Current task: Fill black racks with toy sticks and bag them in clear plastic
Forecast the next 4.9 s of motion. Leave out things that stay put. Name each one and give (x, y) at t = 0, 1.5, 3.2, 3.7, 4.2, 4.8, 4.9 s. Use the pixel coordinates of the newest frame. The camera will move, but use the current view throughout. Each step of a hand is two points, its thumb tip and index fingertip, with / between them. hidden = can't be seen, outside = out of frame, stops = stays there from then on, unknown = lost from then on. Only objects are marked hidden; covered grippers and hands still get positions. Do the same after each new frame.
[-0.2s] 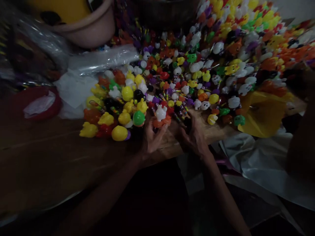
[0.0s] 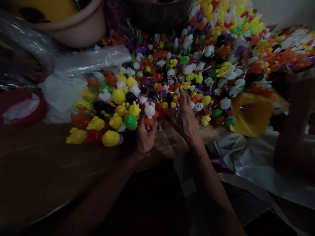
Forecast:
bunch of white and orange toy sticks: (149, 114) (179, 163) hidden (165, 120) (163, 79) (153, 75) (153, 75)
left hand: (157, 123)/(153, 117) (175, 157)/(178, 148) unknown
right hand: (172, 111)/(176, 91) (190, 73)/(194, 69) (132, 140)/(132, 136) (161, 127)/(168, 120) (163, 89)/(172, 80) (119, 109)/(121, 108) (120, 110)/(125, 113)

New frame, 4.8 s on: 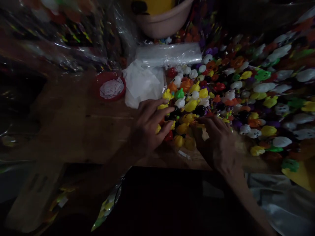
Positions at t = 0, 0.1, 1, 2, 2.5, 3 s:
yellow toy stick with black pompom: hidden hidden (172, 109) (186, 74) (169, 86) (188, 164)
left hand: (170, 120)/(173, 111) (174, 119)/(176, 111) (177, 113)/(179, 112) (165, 79)/(163, 77) (146, 82)/(145, 87) (186, 166)/(189, 159)
right hand: (196, 126)/(194, 124) (194, 126)/(193, 127) (190, 123)/(188, 125) (235, 124)/(231, 118) unknown

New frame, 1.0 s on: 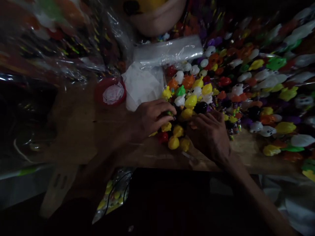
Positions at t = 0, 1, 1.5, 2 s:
yellow toy stick with black pompom: (168, 114) (172, 82) (162, 91) (187, 170)
left hand: (174, 117)/(176, 116) (151, 89)/(149, 87) (137, 91)/(137, 95) (185, 172)/(188, 165)
right hand: (190, 125)/(189, 128) (240, 125)/(235, 118) unknown

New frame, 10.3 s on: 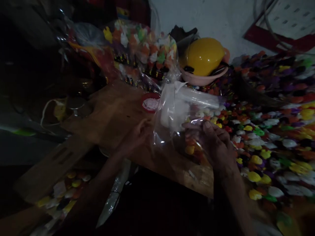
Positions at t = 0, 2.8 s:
clear plastic bag: (175, 121) (218, 110)
left hand: (148, 124)/(148, 119) (199, 103)/(196, 103)
right hand: (204, 122)/(193, 126) (233, 125)/(231, 124)

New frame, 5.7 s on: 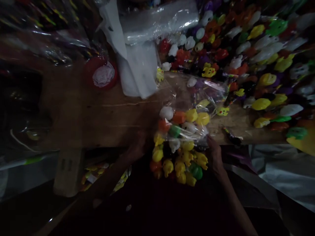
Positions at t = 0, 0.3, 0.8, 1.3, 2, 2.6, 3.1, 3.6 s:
black rack filled with colorful toy sticks: (181, 144) (182, 143) (184, 139) (183, 137) (162, 116) (168, 135) stops
clear plastic bag: (192, 108) (194, 109) (193, 111) (190, 124) (166, 109) (184, 113) (179, 120) (176, 110)
right hand: (197, 146)/(196, 141) (204, 139)/(203, 135) (213, 154)/(207, 150) (210, 191)/(200, 187) (197, 134)/(191, 135) (204, 148)/(204, 148) (165, 172)/(158, 163) (165, 137)/(157, 133)

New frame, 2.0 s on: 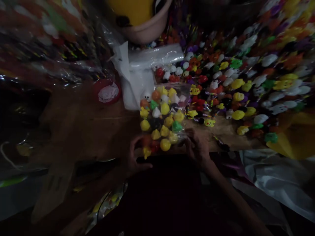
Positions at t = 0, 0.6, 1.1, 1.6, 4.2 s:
black rack filled with colorful toy sticks: (161, 121) (167, 135) stops
clear plastic bag: (164, 118) (178, 121) (174, 127) (172, 118) (170, 120)
left hand: (151, 162)/(144, 136) (150, 145)/(149, 148) (154, 145)/(154, 138) (141, 146)/(144, 146) (155, 153)/(159, 146)
right hand: (190, 138)/(185, 139) (198, 152)/(198, 153) (164, 178)/(157, 169) (163, 144)/(155, 140) (163, 144)/(162, 140)

